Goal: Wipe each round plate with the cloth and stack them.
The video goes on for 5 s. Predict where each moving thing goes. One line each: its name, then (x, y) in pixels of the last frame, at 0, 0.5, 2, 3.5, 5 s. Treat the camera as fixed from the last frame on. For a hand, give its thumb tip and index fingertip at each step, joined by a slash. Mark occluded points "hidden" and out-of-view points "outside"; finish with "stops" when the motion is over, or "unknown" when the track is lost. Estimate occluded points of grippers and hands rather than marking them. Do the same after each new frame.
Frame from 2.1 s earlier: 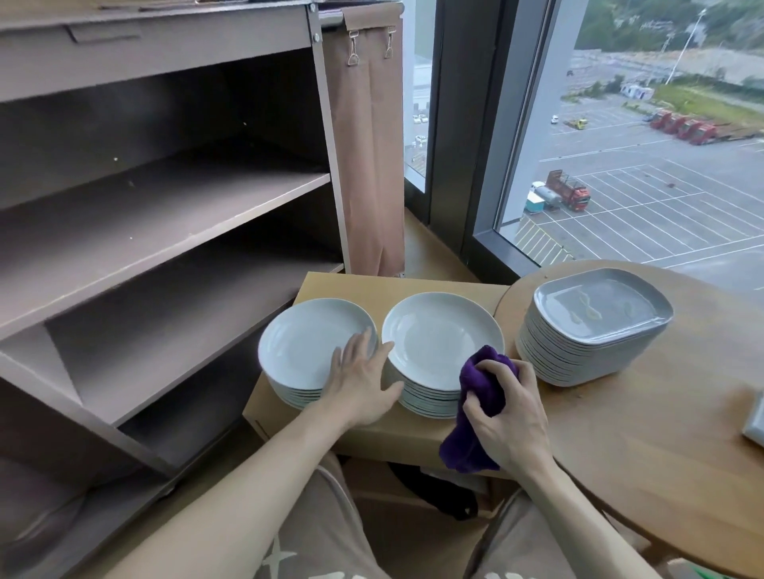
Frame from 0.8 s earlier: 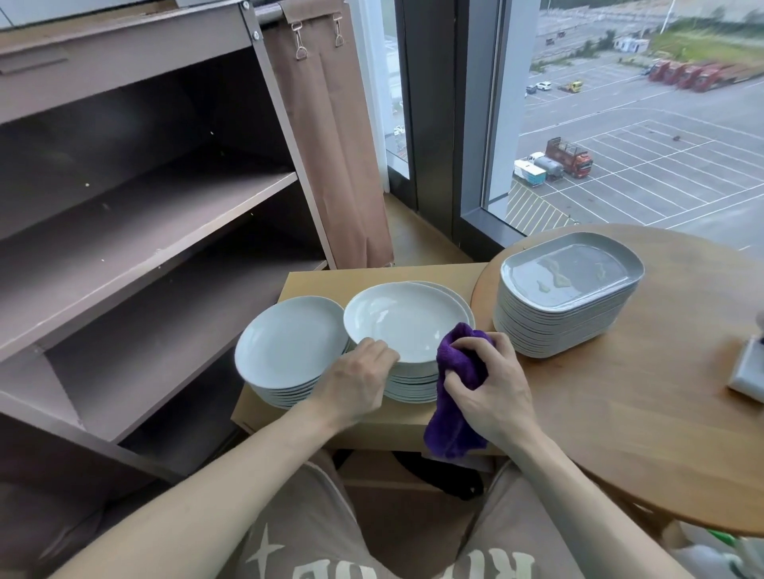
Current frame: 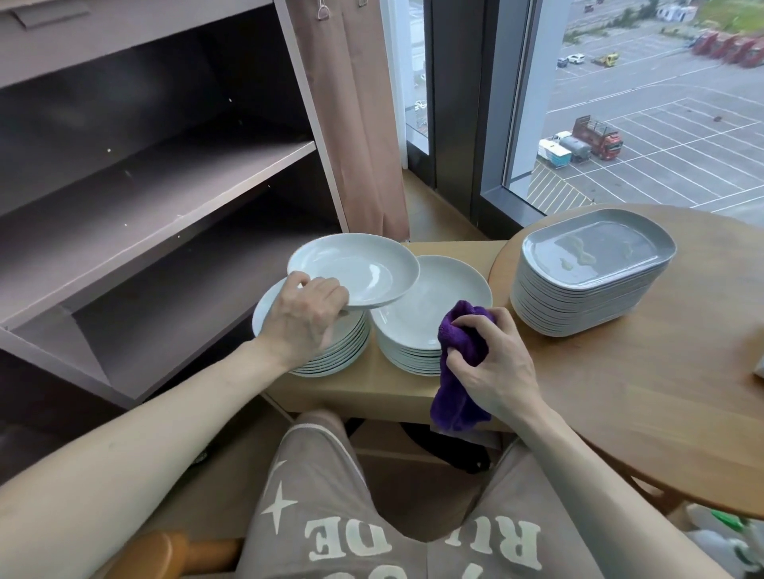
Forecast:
purple cloth: (461, 364) (460, 366) (448, 323) (470, 320) (489, 298)
round white plate: (355, 270) (319, 305) (304, 306) stops
left hand: (335, 307)/(331, 307) (315, 348)/(311, 347) (379, 345)/(372, 291) (381, 343)/(376, 298) (380, 338)/(368, 288)
right hand: (452, 351)/(453, 323) (450, 352)/(453, 324) (418, 321)/(420, 301) (441, 313)/(445, 297) (448, 295)/(449, 280)

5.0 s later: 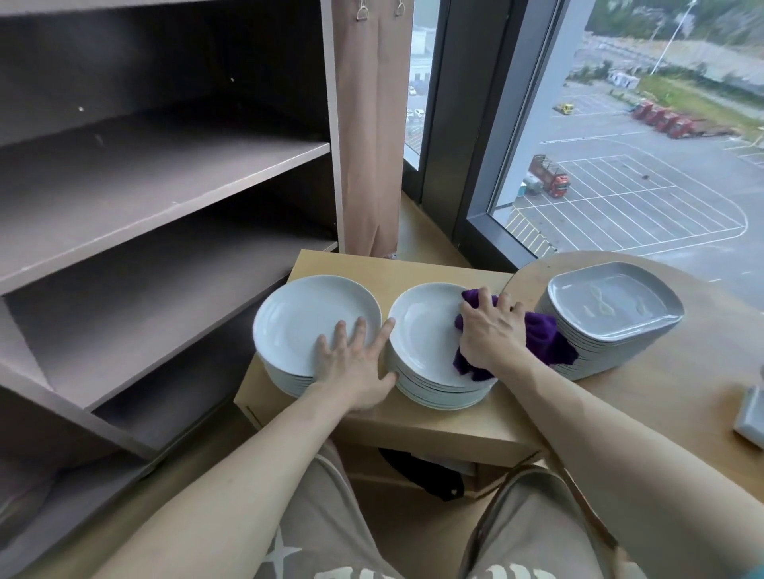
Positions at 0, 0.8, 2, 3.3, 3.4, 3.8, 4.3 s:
purple cloth: (507, 335) (441, 371) (485, 361) (467, 338) (475, 341) (461, 383) (459, 385)
right hand: (466, 328)/(466, 311) (407, 344)/(409, 331) (451, 355)/(462, 332) (440, 312)/(446, 300) (449, 320)/(457, 305) (437, 365)/(447, 345) (446, 402)/(456, 353)

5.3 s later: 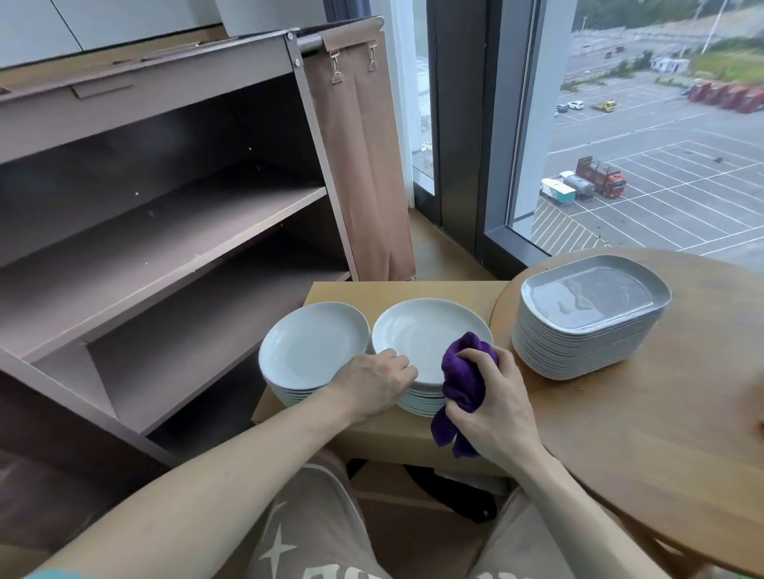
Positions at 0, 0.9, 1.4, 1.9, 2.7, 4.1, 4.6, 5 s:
purple cloth: (462, 392) (457, 401) (451, 407) (456, 406) (456, 407) (445, 374) (434, 343) (486, 346)
round white plate: (431, 341) (407, 331) (332, 323) (323, 337) (322, 339) (311, 343) stops
left hand: (394, 379)/(390, 385) (348, 340)/(357, 357) (284, 367)/(295, 369) (290, 393)/(297, 385) (355, 387)/(346, 333) (383, 379)/(374, 329) (377, 376)/(374, 331) (376, 378)/(374, 331)
right hand: (450, 404)/(459, 356) (447, 409)/(454, 364) (440, 415)/(446, 370) (445, 416)/(452, 369) (445, 417)/(449, 371) (414, 371)/(421, 355) (398, 335)/(407, 324) (450, 345)/(455, 331)

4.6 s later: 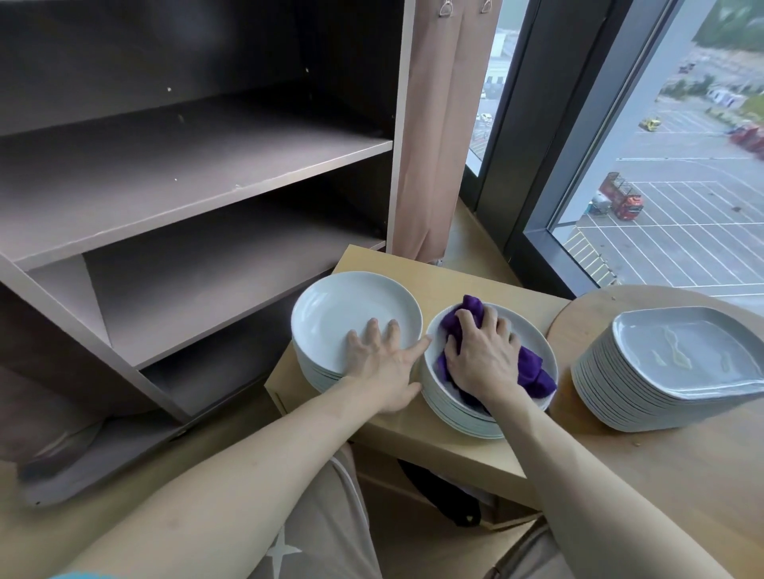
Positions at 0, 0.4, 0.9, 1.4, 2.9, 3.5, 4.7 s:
purple cloth: (489, 356) (548, 374) (510, 430) (477, 402) (502, 434) (463, 389) (483, 410)
left hand: (420, 377)/(427, 326) (419, 379)/(426, 326) (417, 377)/(426, 326) (410, 378)/(425, 326) (406, 374)/(427, 326) (407, 382)/(427, 325) (401, 378)/(424, 328)
right hand: (451, 337)/(462, 325) (507, 363)/(513, 346) (473, 393)/(480, 382) (448, 372)/(451, 360) (466, 390)/(476, 381) (437, 348)/(444, 338) (432, 403)/(465, 369)

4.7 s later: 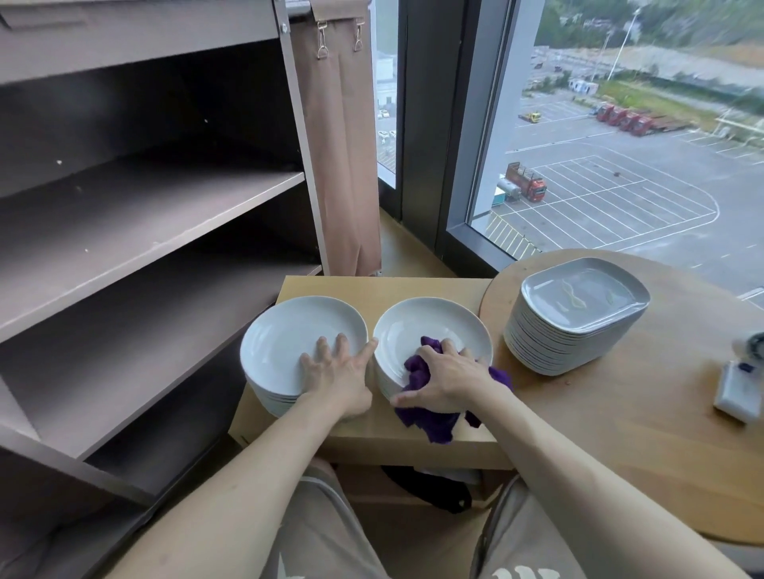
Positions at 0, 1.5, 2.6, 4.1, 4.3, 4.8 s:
purple cloth: (437, 392) (461, 394) (481, 386) (463, 404) stops
round white plate: (432, 344) (432, 344) (431, 343) (327, 328) (322, 341) (316, 336)
left hand: (360, 385)/(370, 333) (399, 378)/(401, 345) (430, 386)/(426, 382) (311, 380)/(303, 376) (325, 399)/(309, 394) (347, 390)/(326, 352)
right hand: (391, 398)/(415, 360) (454, 417)/(448, 374) (470, 404)/(472, 359) (453, 426)/(452, 376) stops

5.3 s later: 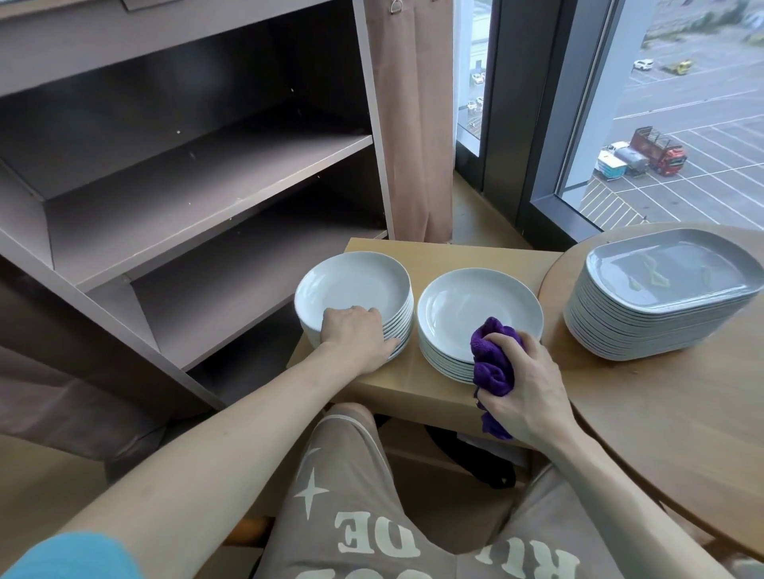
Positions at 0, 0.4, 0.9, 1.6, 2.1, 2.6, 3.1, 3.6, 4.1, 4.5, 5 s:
purple cloth: (493, 371) (494, 371) (488, 383) (469, 337) (485, 313) (495, 355) (464, 350) (477, 315) (519, 345) (493, 367) (472, 345)
left hand: (396, 332)/(365, 320) (436, 353)/(424, 304) (442, 346)/(420, 308) (433, 341)/(421, 297) (439, 343)/(418, 305) (440, 344)/(418, 306) (431, 342)/(417, 307) (439, 343)/(418, 306) (439, 343)/(419, 305) (441, 343)/(420, 292) (428, 341)/(419, 288)
right hand: (480, 391)/(483, 342) (478, 388)/(484, 340) (462, 362)/(475, 355) (431, 335)/(431, 310) (453, 300)/(473, 283) (466, 324)/(500, 322) (440, 326)/(440, 330) (439, 300)/(454, 293) (486, 325)/(502, 312) (448, 341)/(460, 338) (427, 327)/(435, 316)

